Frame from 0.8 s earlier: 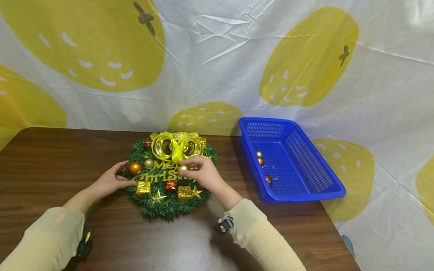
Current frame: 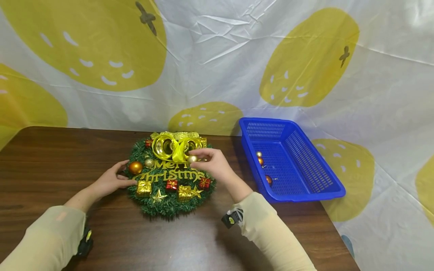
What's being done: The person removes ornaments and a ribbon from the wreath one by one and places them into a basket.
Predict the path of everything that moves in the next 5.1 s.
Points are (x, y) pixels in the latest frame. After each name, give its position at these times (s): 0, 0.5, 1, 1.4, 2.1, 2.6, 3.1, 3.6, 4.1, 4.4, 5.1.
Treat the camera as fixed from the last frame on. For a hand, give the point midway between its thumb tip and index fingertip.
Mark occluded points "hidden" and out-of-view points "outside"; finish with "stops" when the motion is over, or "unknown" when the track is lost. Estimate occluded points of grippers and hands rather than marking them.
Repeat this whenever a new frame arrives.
small shiny gold ball ornament: (193, 160) (207, 149) (226, 139) (241, 136) (263, 140) (269, 146) (270, 160) (271, 173) stops
right hand: (194, 158) (207, 148) (225, 139) (241, 135) (261, 139) (267, 145) (270, 146) (257, 138) (225, 132) (207, 133) (178, 141)

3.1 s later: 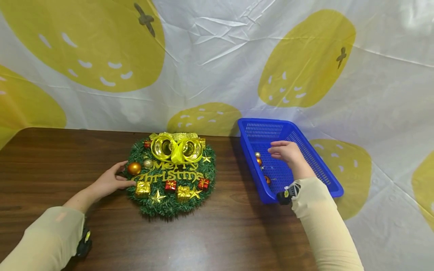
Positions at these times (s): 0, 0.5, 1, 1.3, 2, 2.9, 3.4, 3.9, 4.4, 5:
small shiny gold ball ornament: (268, 160) (269, 173) stops
right hand: (269, 146) (256, 138) (224, 132) (206, 133) (177, 142) (158, 151) (152, 153) (147, 157) (141, 162) (139, 166)

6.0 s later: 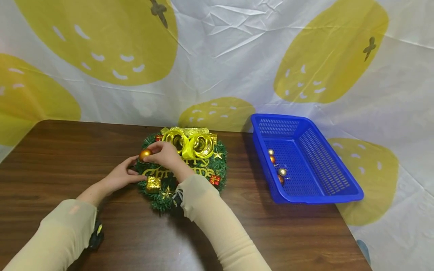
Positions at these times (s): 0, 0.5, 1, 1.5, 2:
large orange ball ornament: (145, 155) (148, 150) (154, 144) (160, 138) (174, 133)
right hand: (151, 153) (154, 147) (160, 141) (167, 136) (180, 130)

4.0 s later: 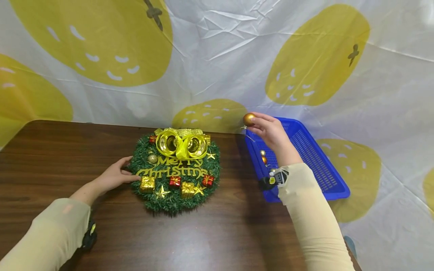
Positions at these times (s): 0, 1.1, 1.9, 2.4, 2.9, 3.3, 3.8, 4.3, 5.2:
large orange ball ornament: (250, 119) (277, 136) (265, 158) stops
right hand: (252, 118) (276, 133) (276, 141) (270, 132) (237, 125) (214, 126) (195, 130) (178, 139) (162, 149)

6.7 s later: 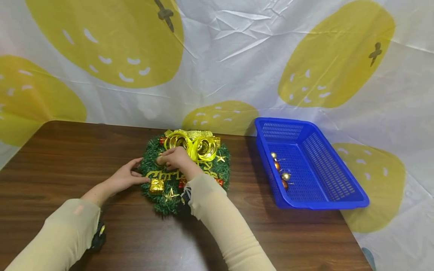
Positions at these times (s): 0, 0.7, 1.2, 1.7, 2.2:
glittery gold ball ornament: (160, 160) (160, 156) (162, 152) (173, 144) hidden
right hand: (164, 158) (163, 154) (166, 150) (178, 142) unknown

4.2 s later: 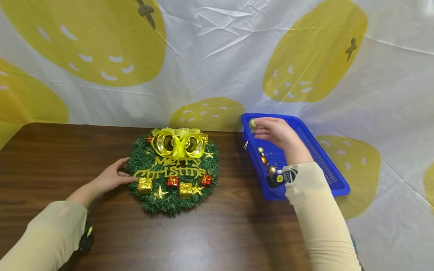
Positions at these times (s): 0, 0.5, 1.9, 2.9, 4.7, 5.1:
glittery gold ball ornament: (253, 124) (271, 129) hidden hidden hidden hidden
right hand: (255, 123) (271, 127) (271, 133) (216, 139) (206, 145) (209, 141)

